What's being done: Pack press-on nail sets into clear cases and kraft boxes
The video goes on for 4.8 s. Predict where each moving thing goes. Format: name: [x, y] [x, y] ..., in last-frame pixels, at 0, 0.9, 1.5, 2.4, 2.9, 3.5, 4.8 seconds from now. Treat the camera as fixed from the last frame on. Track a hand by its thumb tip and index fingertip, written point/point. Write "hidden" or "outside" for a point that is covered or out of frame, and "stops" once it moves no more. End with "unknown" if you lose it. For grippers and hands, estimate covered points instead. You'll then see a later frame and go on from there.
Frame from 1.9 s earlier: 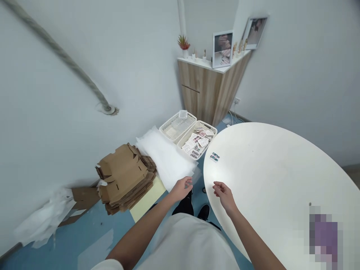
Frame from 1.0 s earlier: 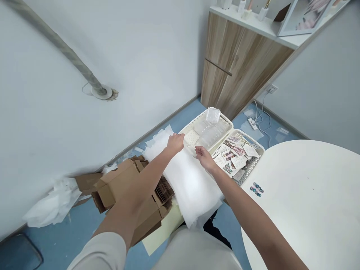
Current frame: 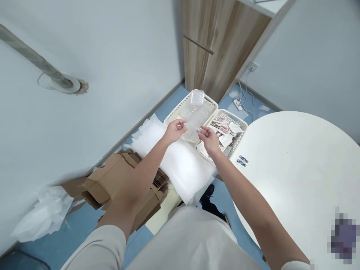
clear hinged plastic case: [192, 130] [298, 240] [313, 250] [326, 249] [329, 251] [335, 259] [301, 235]
left hand: [187, 129]/[186, 124] [303, 244]/[292, 231] outside/[310, 232] [327, 269]/[324, 232] outside/[329, 236] outside/[331, 243] [298, 248]/[292, 224]
right hand: [199, 133]/[201, 127] outside/[316, 247] outside/[330, 253] outside/[347, 255] outside/[346, 254] outside/[351, 262] [312, 255]/[307, 237]

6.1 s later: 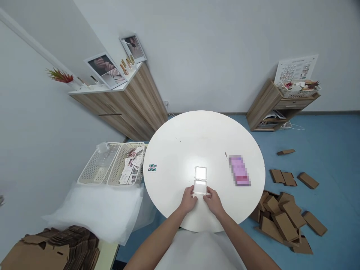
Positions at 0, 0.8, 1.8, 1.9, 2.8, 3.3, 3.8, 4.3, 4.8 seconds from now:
card of teal press-on nails: [152, 168] [152, 168] [151, 168] [153, 168] [163, 178] [195, 196] [201, 185] [201, 185] [200, 189]
left hand: [196, 200]/[195, 187] [192, 199]/[190, 188] [146, 174]/[152, 163] [147, 174]/[152, 165] [161, 185]/[162, 170] [190, 204]/[192, 187] [197, 194]/[197, 179] [196, 194]/[196, 177] [197, 193]/[195, 188]
right hand: [205, 197]/[205, 187] [207, 196]/[209, 186] [158, 178]/[160, 169] [158, 175]/[160, 165] [170, 185]/[170, 172] [201, 204]/[200, 188] [206, 193]/[205, 180] [206, 193]/[206, 179] [204, 196]/[204, 185]

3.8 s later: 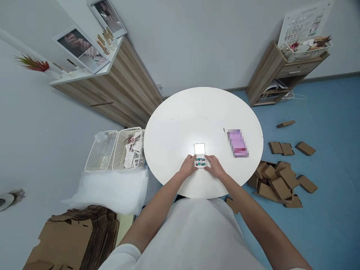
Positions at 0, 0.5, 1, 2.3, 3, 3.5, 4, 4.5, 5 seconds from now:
clear hinged plastic case: [200, 155] [200, 155] [199, 160] [201, 171] [200, 171] [186, 166] [154, 155] [150, 148] [150, 147]
card of teal press-on nails: [200, 161] [201, 161] [199, 165] [201, 172] [200, 172] [186, 166] [155, 156] [150, 149] [150, 147]
left hand: [197, 169]/[197, 156] [197, 169]/[196, 155] [197, 168]/[195, 164] [194, 175]/[192, 169] [196, 179]/[196, 176] [181, 173]/[179, 165] [154, 161]/[151, 156] [152, 153]/[149, 149] [153, 155]/[148, 150]
right hand: [206, 168]/[205, 156] [206, 168]/[205, 155] [204, 170]/[204, 160] [214, 163]/[207, 159] [208, 175]/[208, 167] [191, 168]/[195, 164] [158, 159]/[161, 154] [155, 152]/[158, 146] [156, 154]/[159, 146]

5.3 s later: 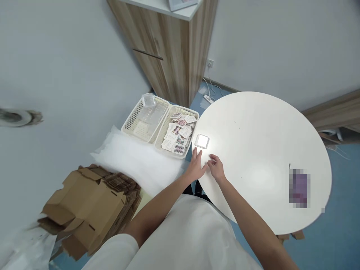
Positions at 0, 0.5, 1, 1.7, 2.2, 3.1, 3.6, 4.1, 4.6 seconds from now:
thin white foam wrapping sheet: [138, 162] [138, 162] [138, 162] [141, 160] [137, 162] [151, 164] [213, 173] [238, 182] [238, 179]
left hand: [207, 166]/[202, 151] [182, 196]/[179, 185] [165, 182]/[161, 171] [157, 175]/[155, 168] [152, 171]/[153, 174] [155, 176]/[153, 172] [199, 182]/[196, 176] [224, 185]/[221, 176] [225, 187]/[226, 177]
right hand: [209, 162]/[210, 154] [195, 186]/[192, 181] [170, 180]/[170, 171] [157, 175]/[153, 170] [153, 172]/[151, 164] [162, 164]/[163, 161] [241, 190]/[236, 185] [258, 200]/[259, 188] [248, 205]/[249, 192]

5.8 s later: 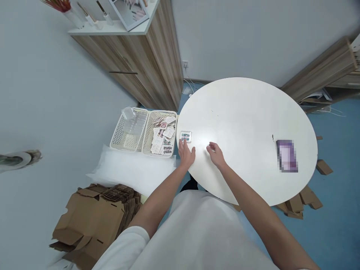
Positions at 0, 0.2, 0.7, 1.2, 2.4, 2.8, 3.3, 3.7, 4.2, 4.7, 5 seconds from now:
clear hinged plastic case: [186, 137] [186, 137] [193, 139] [230, 161] [231, 173] [231, 173] [232, 182] [230, 181] [229, 172] stops
card of teal press-on nails: [186, 137] [186, 137] [193, 140] [230, 161] [231, 173] [231, 174] [232, 182] [230, 181] hidden hidden hidden
thin white foam wrapping sheet: [228, 167] [228, 167] [228, 167] [228, 167] [231, 164] [231, 164] [231, 165] [229, 160] stops
left hand: [194, 148]/[185, 139] [185, 144]/[177, 137] [188, 150]/[185, 140] [220, 173]/[222, 160] [225, 184]/[230, 171] [226, 187]/[231, 173] [226, 186]/[230, 180] [228, 185]/[228, 179] [222, 168]/[224, 168] [218, 168]/[223, 163] [222, 172]/[229, 170]
right hand: [208, 147]/[209, 142] [196, 142]/[195, 138] [196, 144]/[196, 140] [238, 172]/[236, 165] [237, 183]/[235, 172] [237, 183]/[234, 177] [238, 195]/[234, 183] [243, 187]/[236, 181] [240, 168]/[235, 166] [244, 171]/[238, 164] [234, 181]/[232, 175]

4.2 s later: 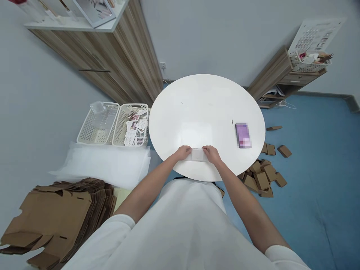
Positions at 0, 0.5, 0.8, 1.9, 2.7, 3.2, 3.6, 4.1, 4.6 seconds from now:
clear hinged plastic case: [197, 154] [197, 155] [196, 154] [196, 153] [198, 154] [197, 152] [194, 152] [192, 152] [188, 154]
card of teal press-on nails: hidden hidden hidden [196, 153] [198, 154] [197, 152] [194, 152] [192, 152] [188, 154]
thin white foam wrapping sheet: [198, 143] [197, 145] [196, 144] [195, 146] [197, 149] [195, 148] [193, 146] [193, 147] [188, 149]
left hand: [190, 151]/[193, 151] [187, 152]/[192, 147] [190, 155]/[197, 152] [185, 151]/[186, 151] [191, 161]/[197, 154] [191, 162]/[197, 153] [193, 163]/[199, 153] [190, 164]/[189, 151] [183, 154]/[174, 151]
right hand: [205, 149]/[202, 148] [209, 152]/[205, 147] [201, 161]/[200, 157] [202, 150]/[201, 152] [207, 162]/[215, 157] [205, 150]/[206, 151] [199, 151]/[198, 150] [198, 158]/[198, 149] [195, 160]/[194, 150]

